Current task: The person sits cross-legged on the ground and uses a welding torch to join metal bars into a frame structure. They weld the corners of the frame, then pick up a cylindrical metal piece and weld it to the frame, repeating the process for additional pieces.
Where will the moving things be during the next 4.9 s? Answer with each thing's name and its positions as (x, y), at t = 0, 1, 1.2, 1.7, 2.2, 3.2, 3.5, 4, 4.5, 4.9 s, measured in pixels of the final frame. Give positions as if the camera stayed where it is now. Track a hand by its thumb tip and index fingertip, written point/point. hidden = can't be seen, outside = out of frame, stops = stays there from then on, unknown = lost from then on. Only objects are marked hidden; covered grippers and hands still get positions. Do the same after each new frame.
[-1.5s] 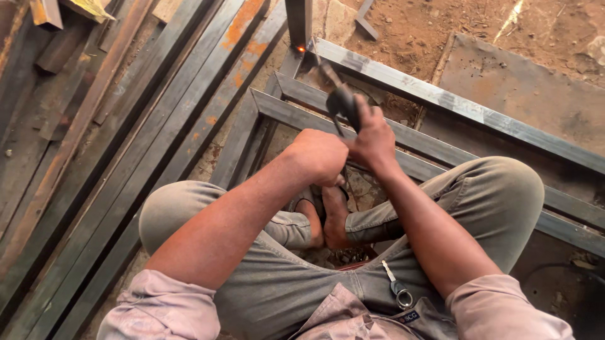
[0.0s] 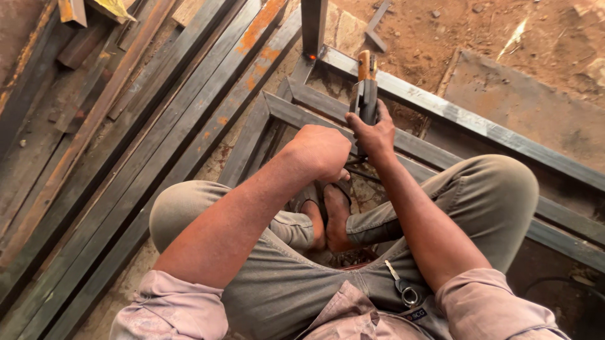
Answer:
welding electrode holder: (366, 93) (375, 91) (377, 103) (377, 82) (375, 94) (375, 94) (379, 89) (375, 93) (373, 93) (376, 98)
right hand: (347, 114)/(367, 97) (354, 111)/(370, 100) (371, 102)/(367, 108) (353, 113)/(373, 92) stops

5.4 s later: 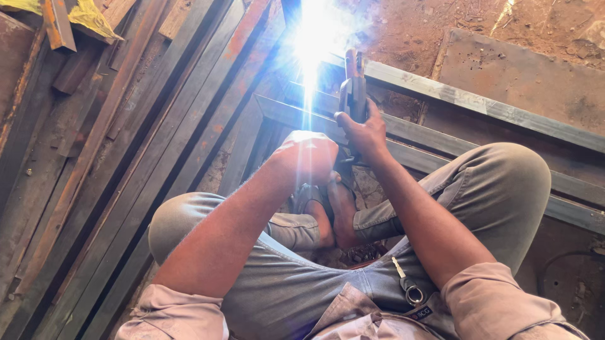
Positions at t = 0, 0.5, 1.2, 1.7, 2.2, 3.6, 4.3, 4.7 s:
welding electrode holder: (354, 92) (400, 37) (384, 75) stops
metal leg with round end plate: hidden hidden hidden hidden hidden outside (331, 6) (333, 6)
left hand: (335, 179)/(322, 165) (333, 184)/(319, 169) (331, 178)/(312, 164) (311, 148)/(294, 130) unknown
right hand: (339, 116)/(358, 97) (391, 66)/(414, 42) (437, 83)/(470, 67) outside (478, 334)/outside (347, 8)/outside (329, 33)/(334, 5) (328, 33)/(335, 7)

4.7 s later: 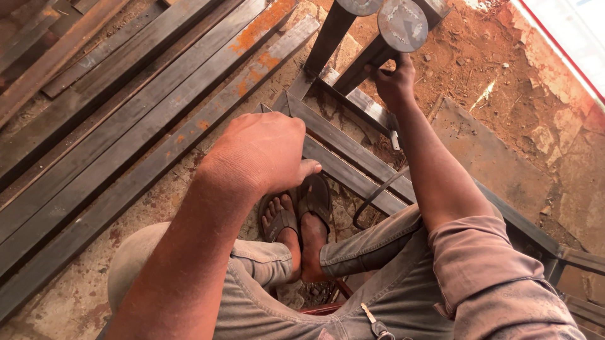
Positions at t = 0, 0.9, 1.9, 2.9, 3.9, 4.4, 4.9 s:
metal leg with round end plate: (383, 47) (385, 51) (389, 47) (361, 53) (330, 65) (339, 59) (331, 59)
mitered square-tube steel frame: (336, 167) (336, 167) (336, 167) (336, 167) (318, 141) (316, 150) (317, 153)
left hand: (317, 170)/(285, 146) (320, 172)/(289, 141) (323, 174)/(291, 142) (284, 120)/(247, 96) (260, 158)/(229, 132) (258, 164)/(226, 139) (258, 169)/(228, 147)
right hand: (368, 68)/(383, 48) (370, 71)/(390, 51) (373, 69)/(394, 48) (349, 83)/(357, 59) (324, 89)/(332, 64) (333, 79)/(345, 50) (325, 79)/(333, 52)

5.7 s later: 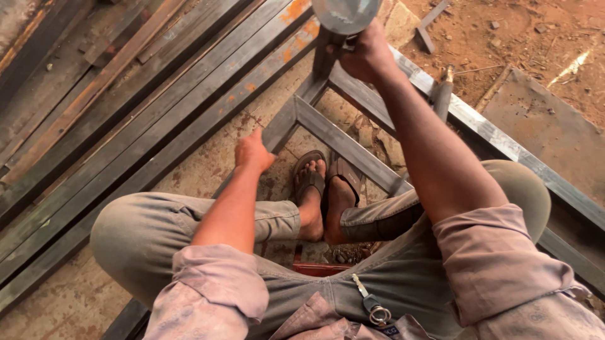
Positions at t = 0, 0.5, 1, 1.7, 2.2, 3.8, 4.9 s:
metal leg with round end plate: (335, 33) (330, 36) (329, 25) (301, 11) (309, 6) (318, 24) hidden
mitered square-tube steel frame: (338, 139) (321, 140) stops
L-shaped try square: (423, 25) (423, 25) (423, 25) (409, 23) outside (324, 85) (316, 87)
left hand: (273, 157)/(258, 134) (297, 130)/(253, 87) (363, 16)/outside (329, 15)/outside (335, 6)/outside (340, 4)/outside unknown
right hand: (329, 50)/(331, 28) (329, 42)/(336, 18) (326, 55)/(337, 23) (406, 48)/(412, 36) (382, 33)/(392, 25) (324, 91)/(326, 82) (301, 104)/(311, 98)

